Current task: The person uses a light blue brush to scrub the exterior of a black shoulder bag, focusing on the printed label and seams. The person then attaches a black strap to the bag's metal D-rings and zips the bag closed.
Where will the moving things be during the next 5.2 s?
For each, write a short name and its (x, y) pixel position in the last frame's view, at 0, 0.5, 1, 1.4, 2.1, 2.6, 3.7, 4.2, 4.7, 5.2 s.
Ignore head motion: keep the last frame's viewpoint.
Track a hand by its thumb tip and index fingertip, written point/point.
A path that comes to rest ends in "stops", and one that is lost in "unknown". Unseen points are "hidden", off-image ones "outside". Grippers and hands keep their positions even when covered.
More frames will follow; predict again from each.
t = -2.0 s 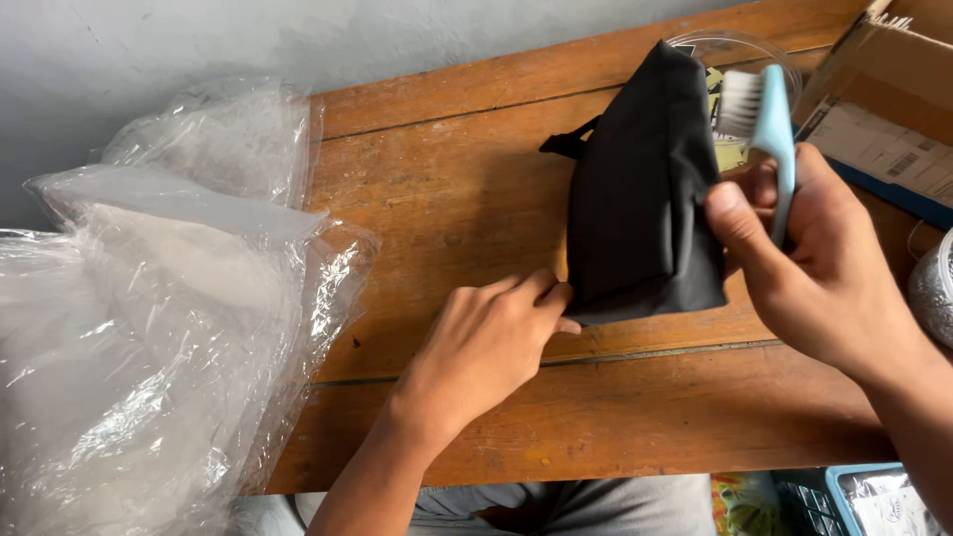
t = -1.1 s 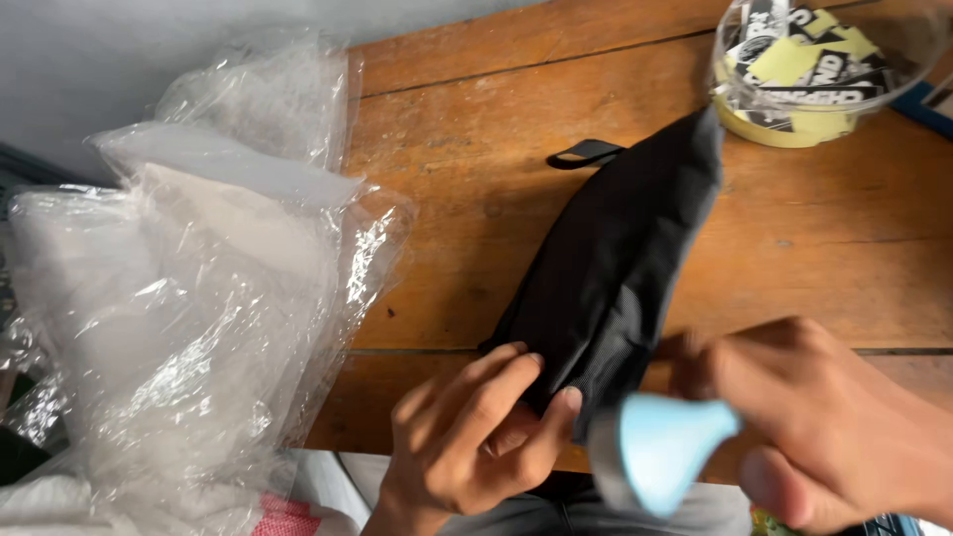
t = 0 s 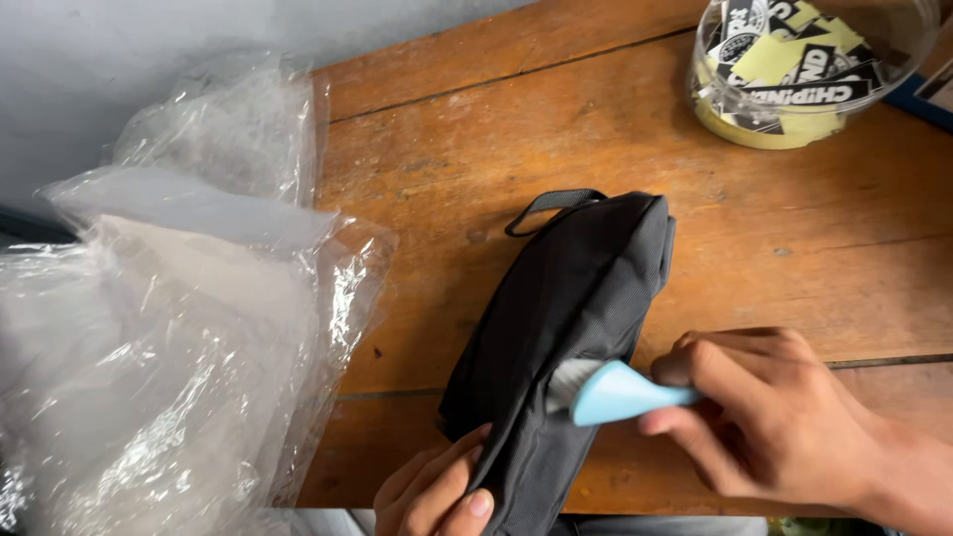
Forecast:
black fabric pouch bag: (554, 350) (530, 346) (535, 354) (568, 374) (632, 445) (587, 417) (604, 422) (600, 434) (584, 459) (620, 450)
light blue brush: (628, 393) (684, 276) (663, 320) (702, 238) (808, 246) (719, 295) (707, 247) (706, 263) (695, 353) (729, 253)
left hand: (471, 502)/(479, 474) (474, 479)/(492, 446) (453, 480)/(474, 454) (427, 517)/(439, 493) (764, 411)/(784, 258) (693, 312)/(729, 253) (664, 319)/(664, 291) (687, 340)/(619, 300) (663, 370)/(649, 348) (730, 299)/(710, 299)
right hand: (650, 419)/(670, 396) (700, 306)/(724, 303) (684, 340)/(699, 338) (696, 294)/(692, 271) (744, 354)/(763, 230) (692, 328)/(714, 271) (697, 324)/(700, 272) (704, 330)/(701, 280) (713, 374)/(697, 314) (727, 308)/(709, 243)

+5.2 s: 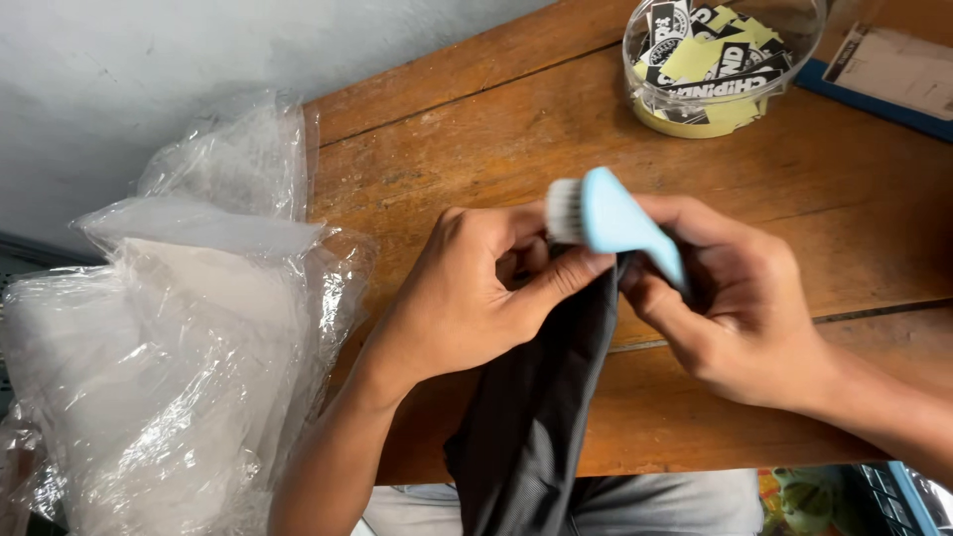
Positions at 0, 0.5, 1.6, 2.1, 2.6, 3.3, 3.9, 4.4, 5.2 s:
black fabric pouch bag: (536, 399) (554, 378) (530, 374) (496, 370) (471, 382) (443, 404) (444, 394) (433, 218) (563, 208)
light blue brush: (625, 226) (633, 202) (623, 204) (642, 233) (621, 239) (675, 194) (698, 165) (787, 94) (869, 208)
left hand: (603, 258)/(596, 262) (564, 239)/(534, 263) (585, 262)/(521, 275) (544, 221)/(500, 241) (510, 228)/(482, 247) (469, 252)/(461, 258) (460, 240)/(453, 246) (503, 285)/(527, 314) (504, 216)/(546, 229)
right hand: (628, 274)/(610, 219) (633, 264)/(620, 221) (623, 261)/(617, 219) (673, 287)/(649, 261) (639, 252)/(646, 251) (702, 223)/(714, 225) (722, 196)/(728, 199) (818, 172)/(793, 136) (708, 193)/(812, 249)

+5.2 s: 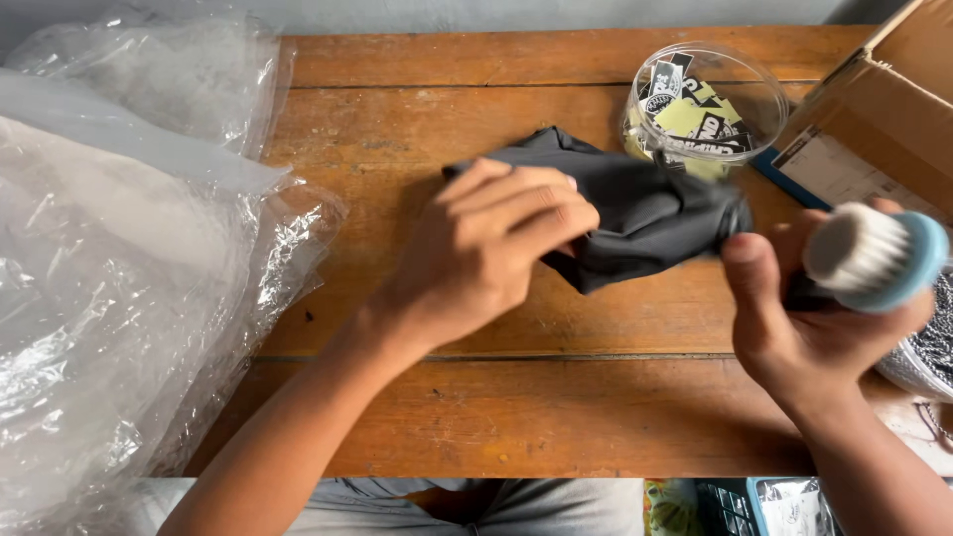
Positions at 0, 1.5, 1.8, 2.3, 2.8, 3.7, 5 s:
black fabric pouch bag: (614, 208) (607, 234) (641, 198) (643, 198) (625, 198) (609, 202) (563, 197)
light blue brush: (871, 265) (809, 263) (840, 283) (811, 311) (690, 340) (773, 255) (873, 196)
left hand: (548, 204)/(592, 225) (548, 208)/(582, 231) (618, 267)/(540, 235) (575, 252)/(558, 274) (575, 246)/(553, 271) (577, 252)/(596, 250) (545, 236)/(538, 251)
right hand: (735, 227)/(813, 292) (653, 302)/(750, 290) (700, 257)/(791, 287) (669, 264)/(763, 293) (706, 341)/(725, 313) (747, 280)/(837, 265) (854, 253)/(890, 236)

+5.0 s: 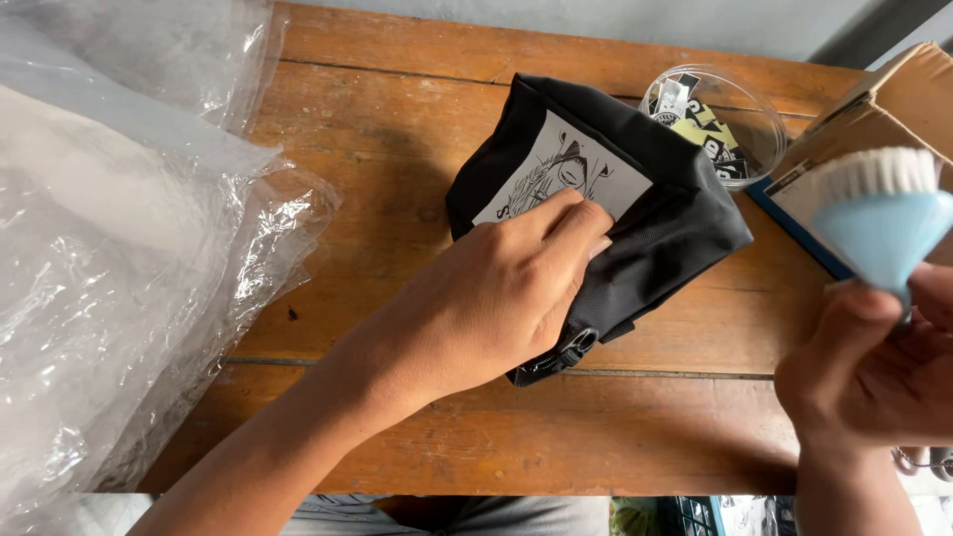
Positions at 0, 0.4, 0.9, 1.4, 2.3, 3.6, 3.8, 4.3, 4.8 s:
black fabric pouch bag: (603, 213) (579, 210) (591, 204) (597, 216) (627, 229) (609, 252) (583, 262) (567, 277) (552, 287)
light blue brush: (882, 235) (779, 244) (679, 308) (661, 311) (664, 349) (782, 246) (711, 255) (704, 229) (681, 221)
left hand: (580, 251)/(572, 267) (577, 251)/(565, 264) (546, 220)/(544, 242) (570, 227)/(547, 250) (588, 231)/(566, 254) (541, 206)/(566, 228) (490, 143)/(526, 207) (442, 347)/(468, 211) (434, 312)/(472, 197)
right hand: (862, 288)/(893, 273) (807, 279)/(827, 257) (732, 319)/(739, 305) (708, 337)/(719, 309) (714, 371)/(728, 340) (795, 301)/(816, 273) (736, 296)/(764, 267) (729, 265)/(748, 245) (710, 246)/(722, 236)

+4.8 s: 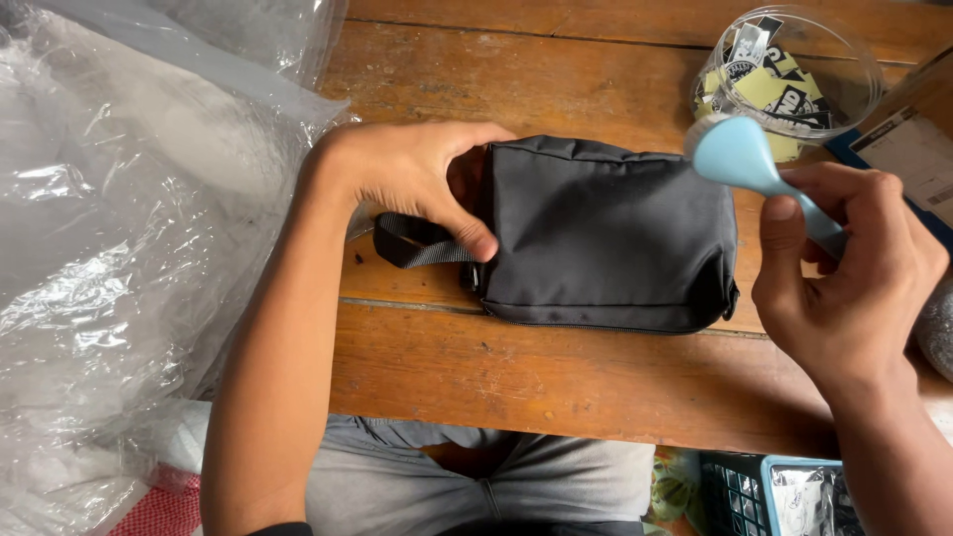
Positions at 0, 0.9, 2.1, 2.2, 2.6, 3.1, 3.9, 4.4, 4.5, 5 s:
black fabric pouch bag: (608, 235) (587, 233) (534, 236) (533, 239) (531, 245) (537, 247) (536, 245) (534, 245) (530, 245) (529, 253)
light blue brush: (752, 168) (674, 227) (614, 312) (598, 310) (652, 152) (629, 165) (616, 256) (551, 259) (524, 257) (494, 225)
left hand: (491, 253)/(529, 148) (552, 329)/(543, 238) (563, 400)/(545, 320) (558, 394)/(543, 326) (551, 388)/(541, 330) (553, 404)/(544, 327) (547, 392)/(538, 332) (539, 385)/(539, 335) (540, 387)/(541, 337) (531, 384)/(541, 344)
right hand: (783, 193)/(797, 183) (720, 246)/(702, 223) (642, 319)/(626, 295) (628, 321)/(616, 301) (658, 170)/(661, 156) (643, 176)/(643, 161) (654, 242)/(645, 230) (572, 240)/(566, 224) (544, 258)/(537, 241) (524, 234)/(514, 210)

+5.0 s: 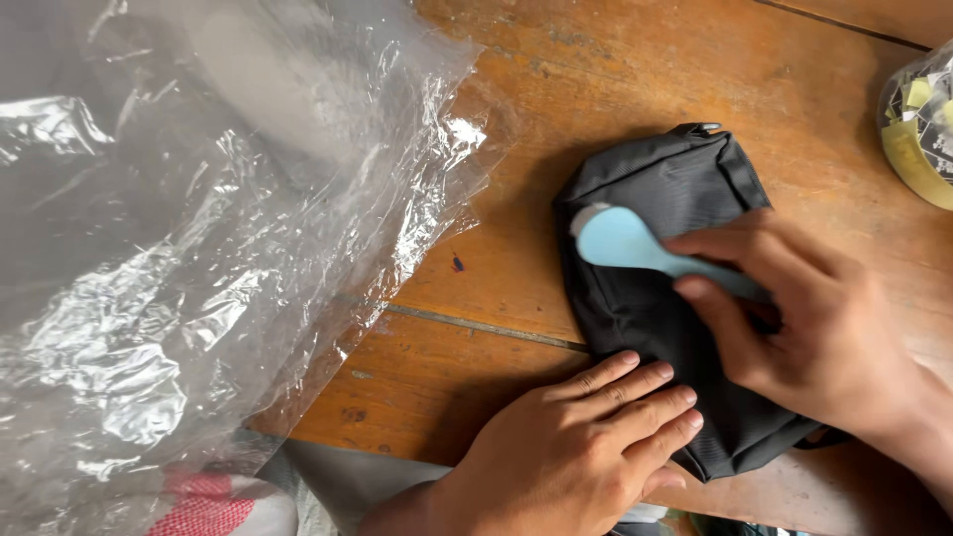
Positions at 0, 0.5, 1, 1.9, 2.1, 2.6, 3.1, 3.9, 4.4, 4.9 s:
black fabric pouch bag: (692, 298) (705, 301) (703, 302) (733, 316) (733, 314) (713, 297) (704, 313) (708, 362) (662, 330) (716, 345)
light blue brush: (652, 253) (753, 189) (815, 202) (909, 369) (860, 319) (809, 338) (693, 282) (813, 206) (807, 262) (814, 396)
left hand: (690, 473)/(696, 418) (673, 452)/(694, 420) (692, 467)/(699, 422) (717, 491)/(716, 442) (716, 487)/(715, 440) (705, 461)/(714, 423) (687, 468)/(696, 431) outside/(628, 456) (684, 502)/(709, 491) (667, 502)/(601, 506)
right hand: (697, 276)/(688, 241) (795, 217)/(791, 183) (863, 205)/(846, 184) (942, 363)/(904, 344) (878, 340)/(853, 317) (827, 360)/(817, 329) (719, 286)/(710, 255) (854, 214)/(843, 205) (826, 279)/(824, 270) (855, 423)/(835, 378)

